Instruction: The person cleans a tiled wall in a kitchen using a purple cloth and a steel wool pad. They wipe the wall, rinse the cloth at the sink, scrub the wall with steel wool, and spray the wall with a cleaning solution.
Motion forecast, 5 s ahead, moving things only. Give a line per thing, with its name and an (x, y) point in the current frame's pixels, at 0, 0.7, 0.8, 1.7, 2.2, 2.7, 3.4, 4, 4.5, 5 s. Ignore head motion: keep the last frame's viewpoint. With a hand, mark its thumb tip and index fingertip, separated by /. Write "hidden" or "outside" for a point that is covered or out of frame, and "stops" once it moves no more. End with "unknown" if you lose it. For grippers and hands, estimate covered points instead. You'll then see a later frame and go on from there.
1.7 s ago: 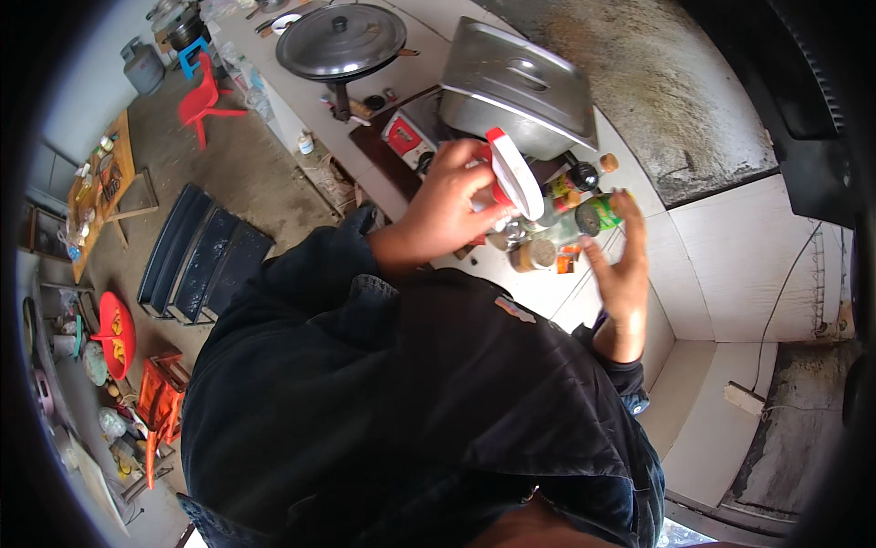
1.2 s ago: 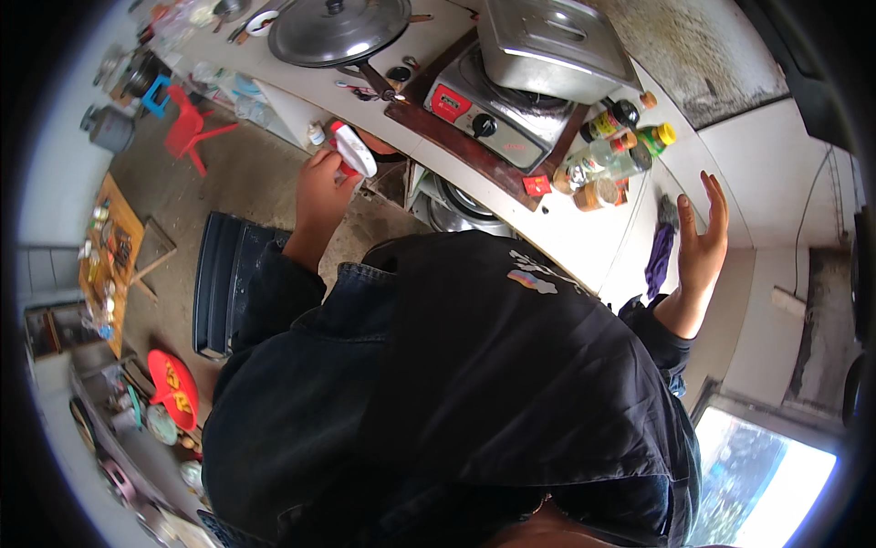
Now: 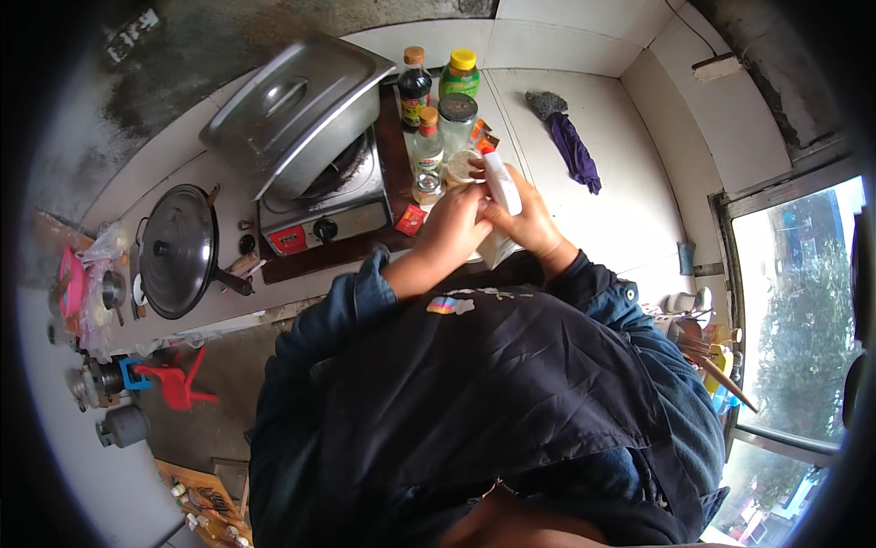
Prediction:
white spray bottle with red nozzle: (501, 208) (600, 170) (604, 175) (596, 213) (596, 225) (584, 236) (594, 241) (626, 232) (651, 211) (575, 167)
clear glass jar with dark lid: (457, 121) (467, 136) (491, 126) (551, 158) (553, 157) (532, 153) (537, 180) (492, 143) (483, 138) (477, 127)
left hand: (491, 217)/(490, 190) (469, 134)/(458, 102) (488, 140)/(485, 105) (546, 183)/(543, 112) (550, 180)/(564, 126) (535, 158)/(526, 127) (509, 166)/(546, 169) (485, 137)/(494, 107) (486, 129)/(489, 91) (560, 201)/(560, 169)
right hand: (481, 207)/(485, 161) (574, 168)/(570, 153) (577, 173)/(573, 157) (561, 193)/(568, 190) (565, 211)/(573, 205) (547, 207)/(550, 203) (554, 205)/(553, 192) (586, 190)/(593, 186) (616, 188)/(623, 185) (536, 199)/(561, 149)

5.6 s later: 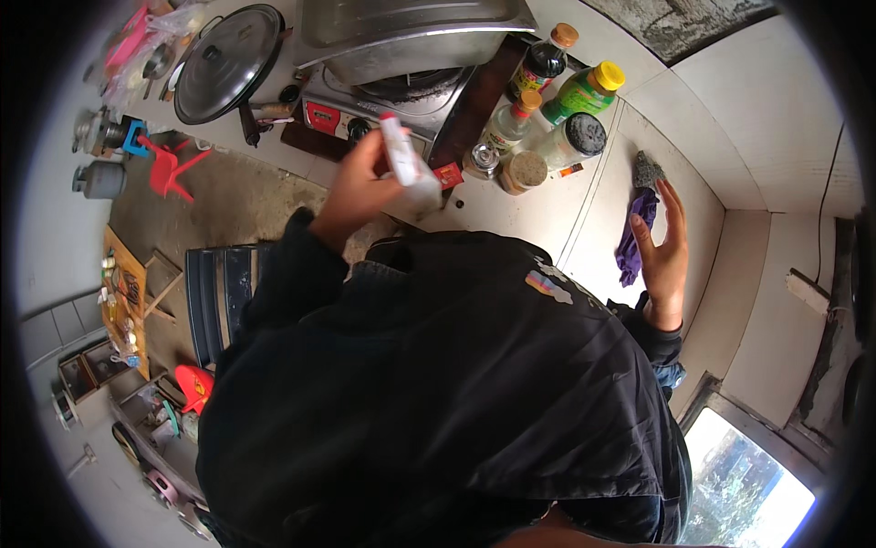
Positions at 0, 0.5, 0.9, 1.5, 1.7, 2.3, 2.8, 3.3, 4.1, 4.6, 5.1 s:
white spray bottle with red nozzle: (413, 175) (209, 173) (193, 163) (213, 131) (223, 123) (242, 120) (188, 116) hidden hidden hidden hidden
left hand: (422, 179)/(418, 132) (189, 161)/(172, 158) (179, 153)/(167, 155) (221, 120)/(209, 102) (230, 114)/(215, 95) (239, 108)/(218, 90) (301, 126)/(302, 89) (681, 179)/(700, 149) (676, 366)/(734, 295) unknown
right hand: (633, 218)/(659, 183) (586, 245)/(600, 207) (542, 238)/(558, 198) (496, 248)/(522, 204) (489, 260)/(518, 222) (462, 220)/(487, 189) (479, 205)/(499, 170) (523, 252)/(549, 231) (617, 306)/(646, 285) unknown

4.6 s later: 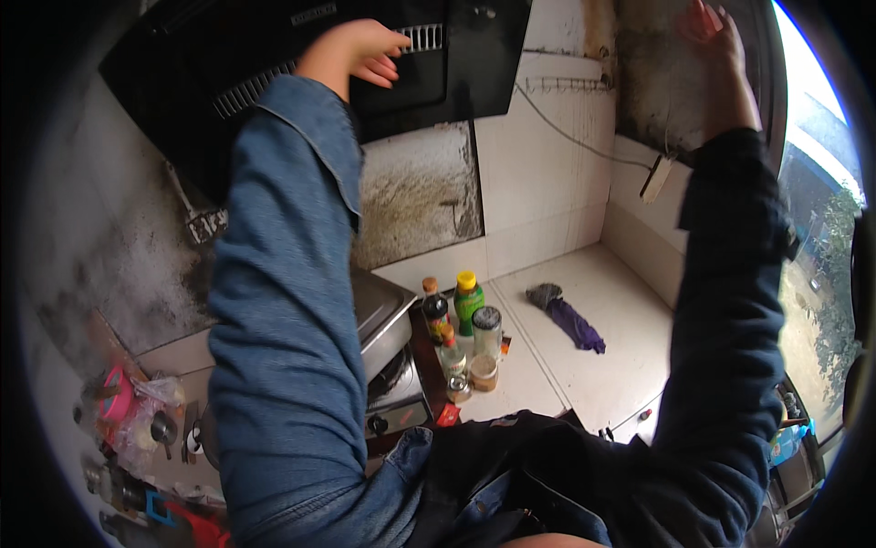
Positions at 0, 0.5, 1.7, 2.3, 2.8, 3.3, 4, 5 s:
left hand: (404, 46)/(387, 60) (417, 89)/(398, 86) (338, 31)/(350, 29) (375, 39)/(389, 32) (421, 43)/(435, 39) (444, 74)/(458, 74) (451, 115)/(458, 119) (488, 203)/(483, 202)
right hand: (683, 12)/(678, 11) (343, 122)/(383, 103) (349, 314)/(358, 298) (386, 263)/(389, 239) (442, 301)/(454, 267) (464, 267)/(473, 251) (482, 280)/(499, 271) (473, 292)/(480, 280)

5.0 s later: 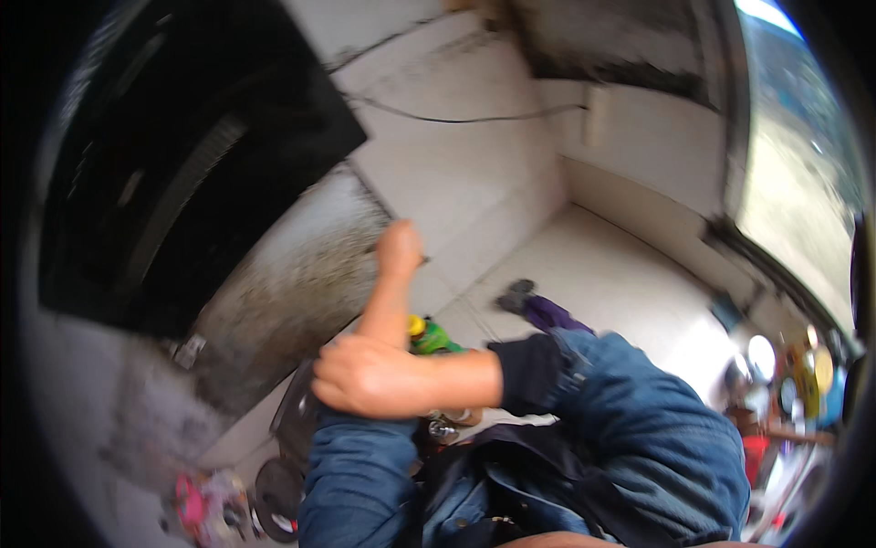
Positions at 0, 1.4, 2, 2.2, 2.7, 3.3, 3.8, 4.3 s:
purple cloth: (553, 316) (553, 316) (553, 316) (553, 316) (553, 316) (552, 318) (551, 308) (552, 266)
left hand: (409, 230)/(404, 230) (516, 383)/(520, 357) (530, 426)/(526, 427) (561, 445)/(550, 444) (458, 415)/(457, 412) (461, 360)/(461, 357) (498, 323)/(500, 323) (503, 312)/(503, 313)
right hand: (346, 405)/(345, 395) (515, 205)/(512, 208) (574, 180)/(575, 183) (499, 276)/(508, 277) (634, 279)/(645, 280) (567, 333)/(565, 319) (563, 311)/(562, 307) (557, 257)/(549, 260)

